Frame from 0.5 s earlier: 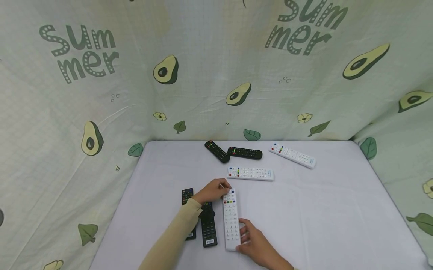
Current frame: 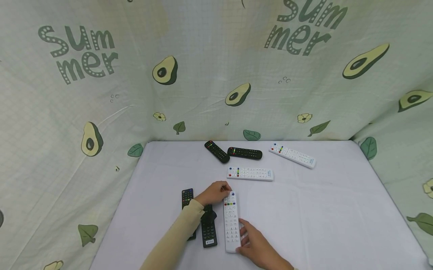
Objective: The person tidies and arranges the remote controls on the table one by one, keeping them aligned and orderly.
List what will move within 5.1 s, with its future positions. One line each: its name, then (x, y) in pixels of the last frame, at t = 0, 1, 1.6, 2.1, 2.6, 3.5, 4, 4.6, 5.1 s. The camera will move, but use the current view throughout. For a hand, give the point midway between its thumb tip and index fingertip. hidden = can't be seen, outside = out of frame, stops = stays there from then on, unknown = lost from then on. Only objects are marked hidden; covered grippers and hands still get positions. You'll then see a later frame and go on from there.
white remote control: (250, 174) (250, 174) (250, 174) (251, 174) (250, 173) (258, 178) (261, 188) (260, 201) (259, 212)
left hand: (232, 195) (232, 192) (228, 176) (229, 172) (231, 171) (237, 169) (242, 169) (252, 176) (259, 184)
right hand: (239, 239) (247, 227) (273, 188) (277, 175) (273, 174) (280, 185) (279, 201) (273, 222) (270, 234)

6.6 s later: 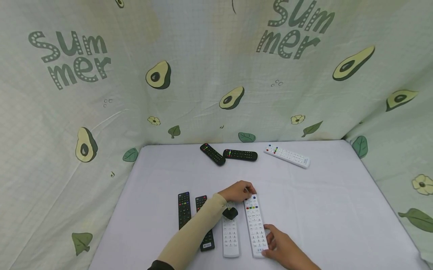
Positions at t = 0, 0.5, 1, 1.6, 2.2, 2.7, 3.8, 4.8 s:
white remote control: (288, 156) (288, 156) (288, 156) (288, 156) (288, 156) (286, 157) (286, 160) (288, 166)
left hand: (256, 198) (257, 199) (256, 190) (259, 175) (263, 166) (266, 166) stops
right hand: (264, 244) (266, 241) (286, 204) (310, 173) (316, 164) (312, 162) (313, 165) (315, 172)

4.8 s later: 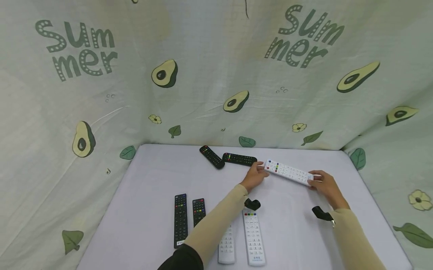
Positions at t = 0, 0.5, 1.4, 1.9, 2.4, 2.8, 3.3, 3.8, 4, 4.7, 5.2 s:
white remote control: (289, 173) (287, 179) (283, 201) (281, 214) (282, 223) (281, 228) (282, 232) (282, 235) stops
left hand: (269, 169) (263, 170) (268, 178) (275, 187) (278, 196) (278, 201) (279, 204) (280, 205) (277, 201) (253, 174) (238, 162)
right hand: (314, 180) (311, 188) (299, 220) (295, 236) (293, 247) (294, 251) (293, 254) (294, 249) (296, 239) (283, 191) (271, 171)

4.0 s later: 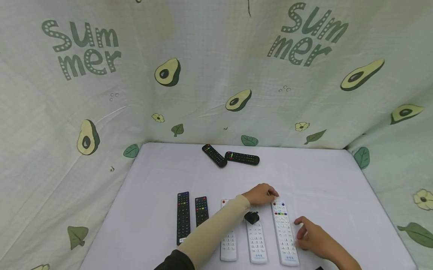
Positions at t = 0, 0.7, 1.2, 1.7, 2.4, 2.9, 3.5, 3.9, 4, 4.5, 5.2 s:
black rounded remote control: (242, 158) (242, 158) (242, 158) (242, 158) (246, 159) (249, 160) (255, 163) (260, 167) (262, 168) (273, 180) (292, 198)
left hand: (280, 200) (256, 172) (240, 161) (238, 158) (240, 157) (239, 156) (243, 158) (245, 162) (246, 163) (258, 171) (278, 183)
right hand: (298, 238) (286, 189) (273, 170) (264, 162) (259, 159) (262, 161) (272, 165) (279, 170) (281, 172) (293, 187) (311, 211)

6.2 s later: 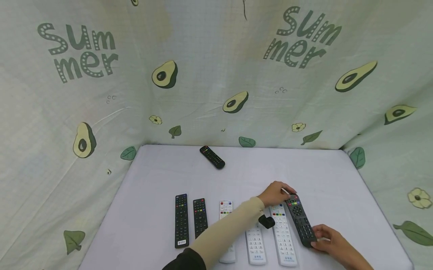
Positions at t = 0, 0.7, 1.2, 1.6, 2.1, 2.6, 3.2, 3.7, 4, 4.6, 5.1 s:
black rounded remote control: (300, 221) (306, 227) (308, 230) (300, 215) stops
left hand: (297, 198) (305, 204) (304, 204) (288, 190) (255, 171) (231, 159) (205, 153) (200, 151) (200, 151) (203, 151) (205, 153)
right hand: (315, 241) (318, 247) (321, 243) (313, 223) (289, 199) (266, 185) (245, 174) (232, 169) (228, 168) stops

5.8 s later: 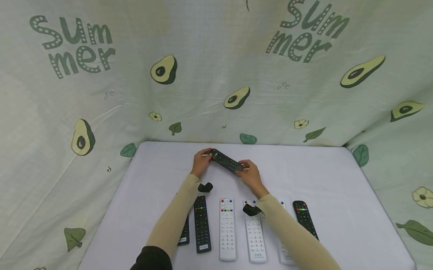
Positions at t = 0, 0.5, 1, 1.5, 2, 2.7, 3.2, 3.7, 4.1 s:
black rounded remote control: (227, 161) (240, 167) (259, 172) (282, 181) (302, 195) (319, 213) (324, 218) (328, 221) (327, 224)
left hand: (212, 153) (225, 155) (245, 159) (267, 167) (288, 179) (306, 192) (315, 195) (320, 198) (320, 200)
right hand: (240, 169) (256, 174) (276, 182) (300, 194) (320, 211) (336, 232) (340, 238) (344, 244) (345, 248)

